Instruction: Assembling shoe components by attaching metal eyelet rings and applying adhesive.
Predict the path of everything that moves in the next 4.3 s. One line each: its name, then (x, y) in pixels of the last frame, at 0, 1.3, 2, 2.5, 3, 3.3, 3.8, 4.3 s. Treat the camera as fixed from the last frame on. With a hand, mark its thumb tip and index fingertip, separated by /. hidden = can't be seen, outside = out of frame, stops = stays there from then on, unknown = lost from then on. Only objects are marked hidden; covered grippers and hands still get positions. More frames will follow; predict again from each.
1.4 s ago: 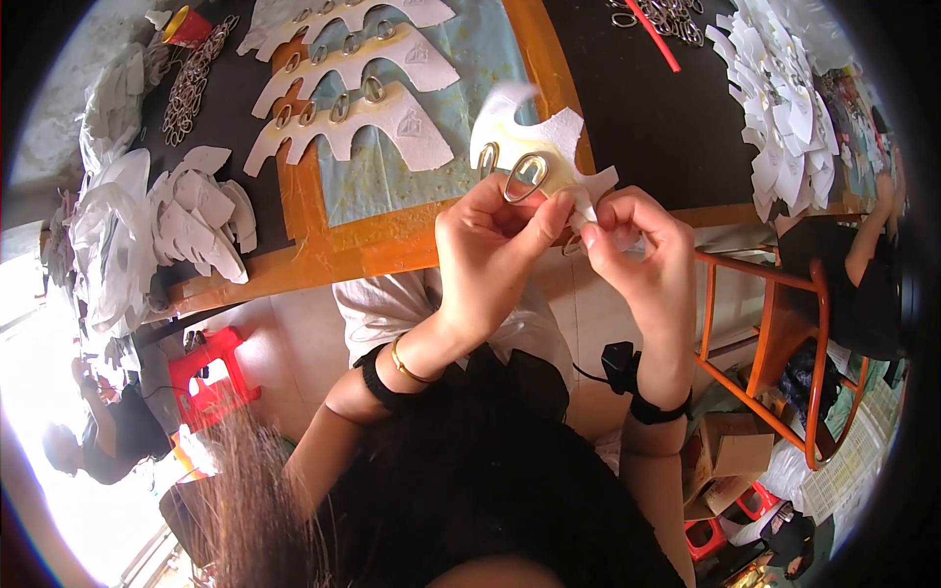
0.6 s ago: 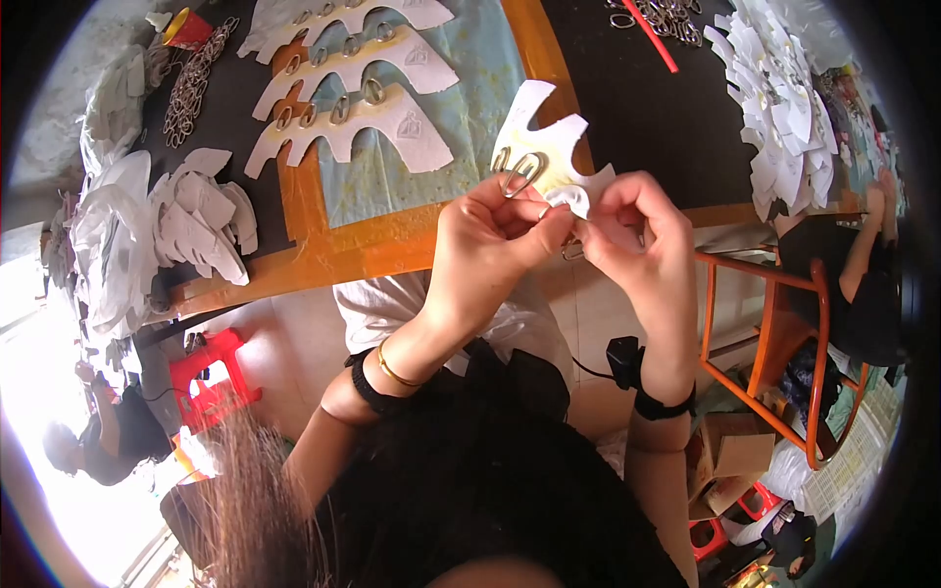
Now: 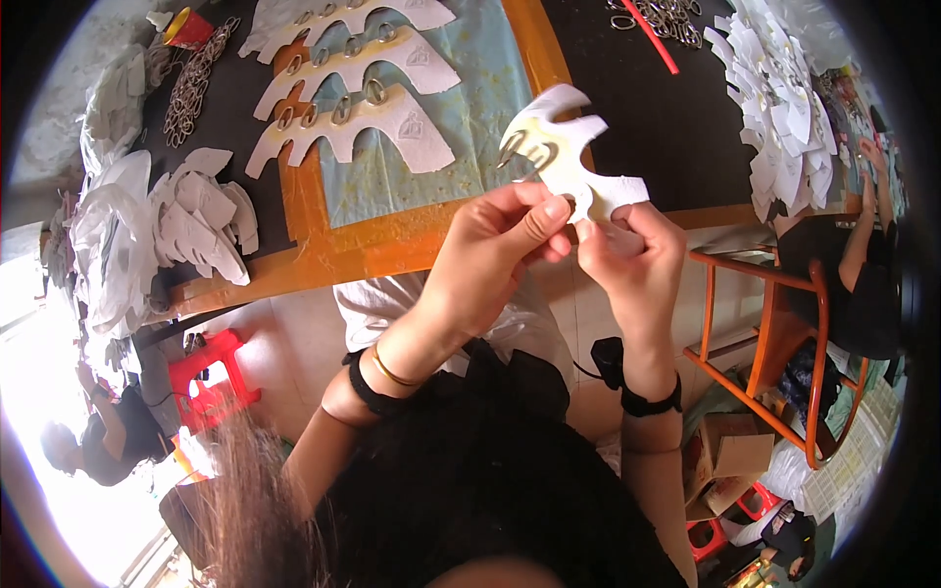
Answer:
white shoe panel with metal rings: (573, 182) (558, 176) (554, 174) (559, 183) (571, 200) (572, 205) (580, 197) (582, 202)
left hand: (552, 205)/(561, 196) (558, 218)/(543, 201) (553, 218)/(534, 208) (557, 219)/(542, 205) (557, 224)/(550, 209) (562, 219)/(550, 201) (560, 223)/(553, 207) (559, 222)/(552, 213)
right hand: (584, 230)/(590, 220) (580, 223)/(600, 215) (580, 217)/(599, 214) (583, 217)/(594, 204) (575, 229)/(594, 228) (616, 213)/(633, 206) (587, 226)/(605, 221) (579, 230)/(595, 226)

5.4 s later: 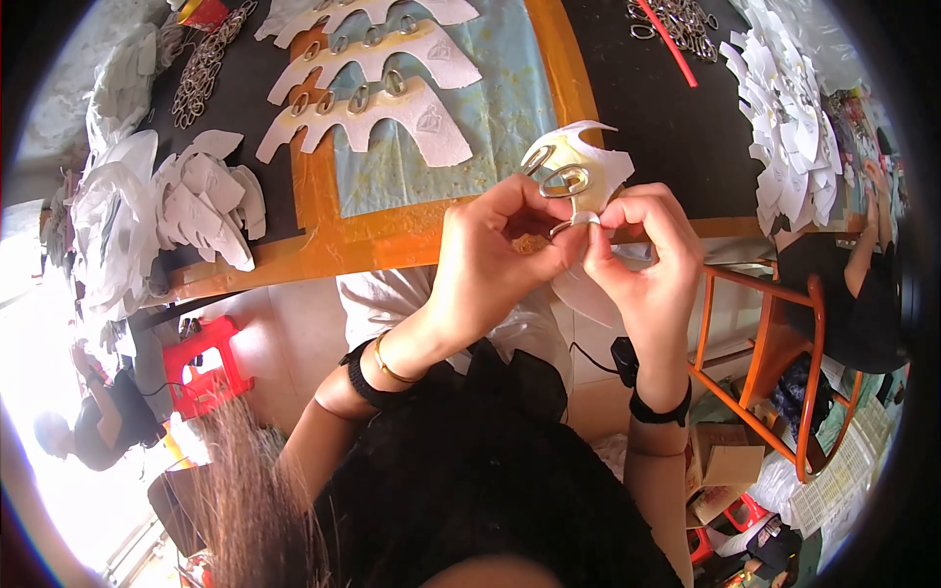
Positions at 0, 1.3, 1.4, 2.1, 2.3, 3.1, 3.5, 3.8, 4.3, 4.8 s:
white shoe panel with metal rings: (588, 203) (588, 187) (588, 188) (585, 198) (589, 203) (591, 209) (577, 235) (583, 251) (585, 263) (601, 286)
left hand: (573, 229)/(560, 214) (575, 231)/(562, 205) (575, 228)/(566, 208) (570, 219)/(566, 207) (566, 229)/(571, 213) (575, 216)/(567, 209) (537, 217)/(555, 232) (562, 276)/(561, 272) (559, 305)/(565, 306) (576, 266)/(600, 257)
right hand: (591, 233)/(615, 224) (596, 216)/(614, 216) (596, 221)/(615, 216) (587, 210)/(611, 209) (590, 221)/(601, 224) (592, 230)/(583, 225) (591, 228)/(587, 251) (608, 235)/(593, 254) (615, 240)/(595, 264) (629, 256)/(622, 296)

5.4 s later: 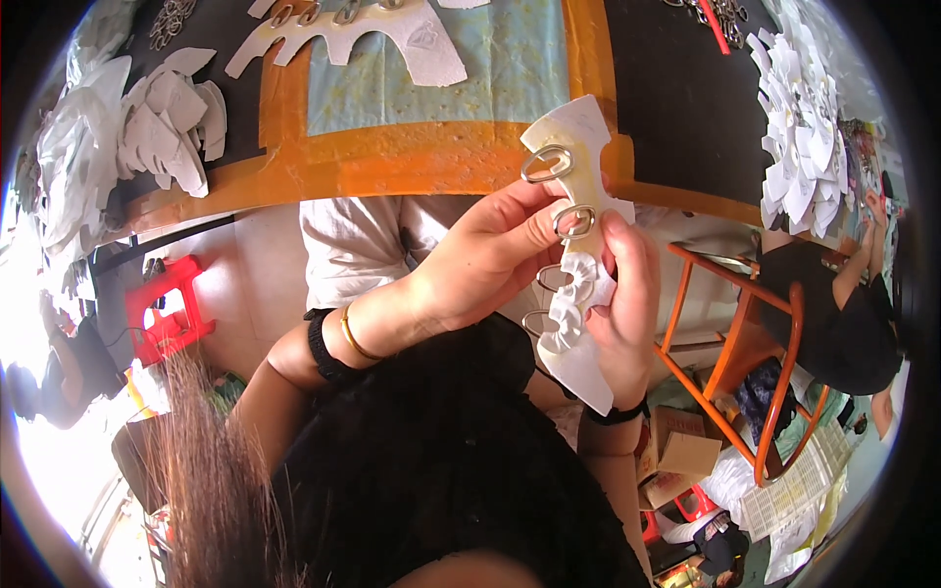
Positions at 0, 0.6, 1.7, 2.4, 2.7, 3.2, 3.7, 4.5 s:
white shoe panel with metal rings: (584, 247) (571, 223) (570, 140) (577, 176) (581, 154) (592, 150) (569, 157) (571, 134)
left hand: (569, 206)/(597, 195) (548, 182)/(574, 169) (542, 178)/(559, 163) (538, 152)/(557, 160) (559, 182)/(556, 174) (554, 177)/(559, 168) (548, 171)/(541, 182) (549, 173)/(552, 171)
right hand: (617, 219)/(603, 253) (605, 197)/(595, 244) (574, 193)/(597, 179) (585, 189)/(598, 180) (589, 192)/(605, 185) (581, 194)/(600, 176) (572, 196)/(589, 180) (579, 180)/(594, 174)

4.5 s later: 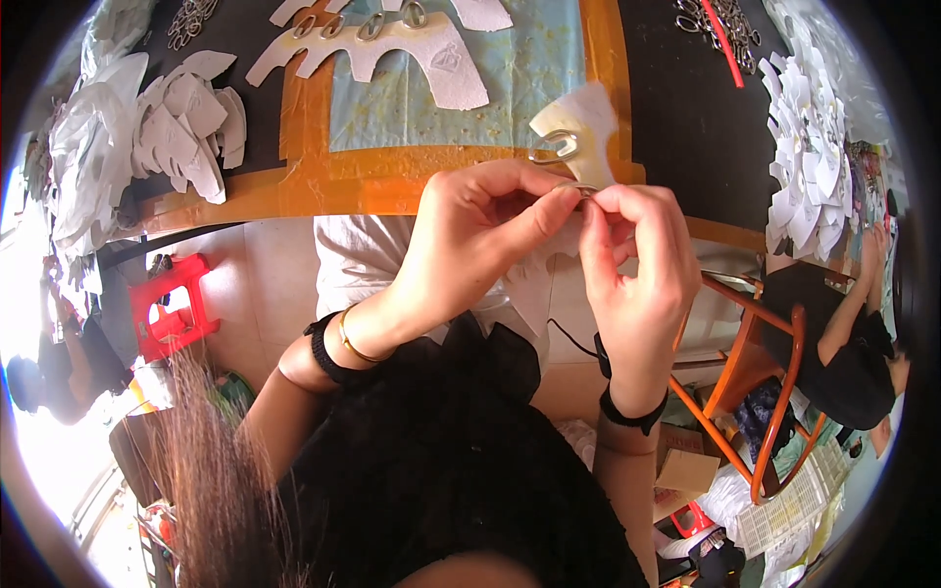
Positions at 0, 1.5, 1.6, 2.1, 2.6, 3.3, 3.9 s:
white shoe panel with metal rings: (588, 165) (601, 191) (609, 193) (596, 238) (613, 243) (583, 311) (608, 240)
left hand: (566, 202)/(568, 200) (564, 239)/(562, 217) (567, 240)/(564, 218) (553, 259)/(554, 238) (552, 254)/(552, 236) (550, 249)/(557, 233) (586, 219)/(583, 210)
right hand: (593, 209)/(608, 205) (584, 230)/(602, 224) (586, 232)/(604, 226) (596, 241)/(625, 202) (588, 248)/(599, 236) (596, 252)/(607, 236) (742, 203)/(770, 156)

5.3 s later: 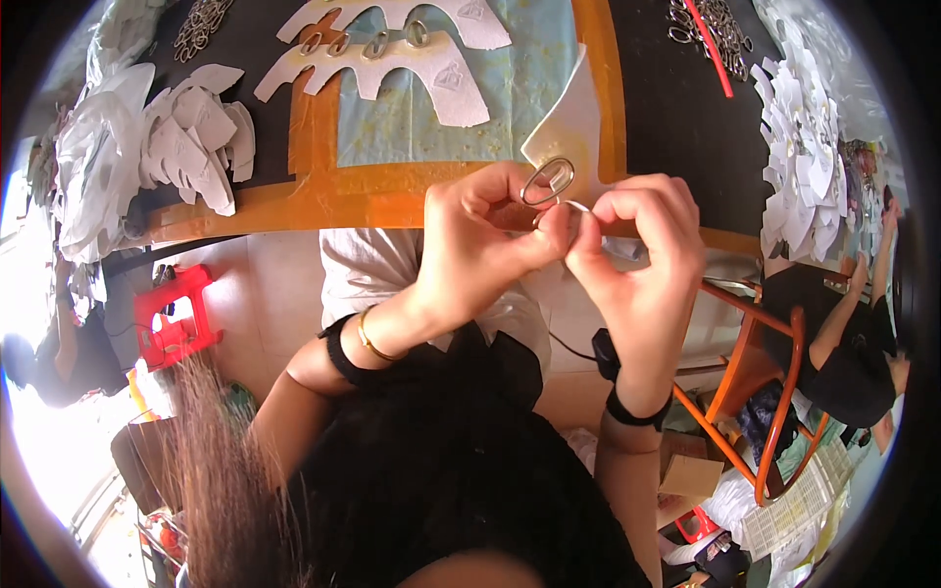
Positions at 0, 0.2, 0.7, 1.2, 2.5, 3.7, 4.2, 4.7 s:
white shoe panel with metal rings: (573, 169) (568, 198) (574, 165) (546, 147) (554, 150) (554, 147) (553, 151) (580, 167)
left hand: (562, 211)/(547, 208) (559, 217)/(546, 213) (557, 171)/(551, 182) (558, 175)/(540, 183) (558, 179)/(550, 169) (555, 164)/(542, 163) (554, 182)/(544, 157) (553, 184)/(558, 188)
right hand: (590, 211)/(613, 214) (596, 208)/(617, 205) (616, 177)/(633, 174) (578, 186)/(593, 175) (574, 199)/(584, 201) (583, 193)/(584, 197) (574, 197)/(593, 172) (576, 217)/(594, 204)

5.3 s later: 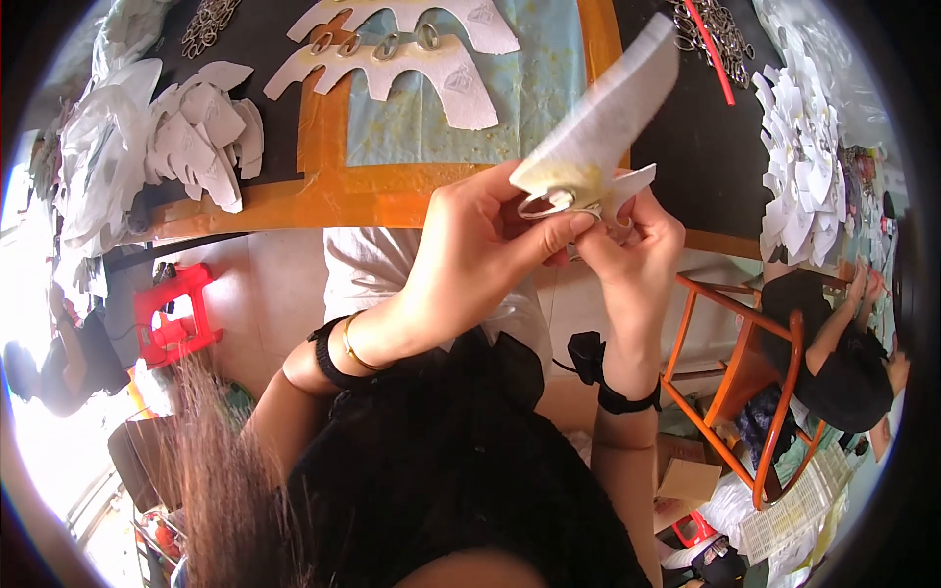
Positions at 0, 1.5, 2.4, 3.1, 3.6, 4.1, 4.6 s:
white shoe panel with metal rings: (585, 179) (566, 160) (554, 164) (567, 179) (579, 220) (579, 200) (574, 189)
left hand: (585, 221)/(575, 207) (571, 181)/(555, 183) (565, 201)/(549, 181) (566, 205)/(551, 167) (572, 221)/(584, 216) (570, 194)/(558, 181) (564, 220)/(556, 187)
right hand: (582, 227)/(597, 221) (596, 193)/(615, 188) (573, 206)/(597, 201) (580, 210)/(592, 188) (586, 231)/(571, 206) (637, 201)/(646, 191) (583, 219)/(599, 211)

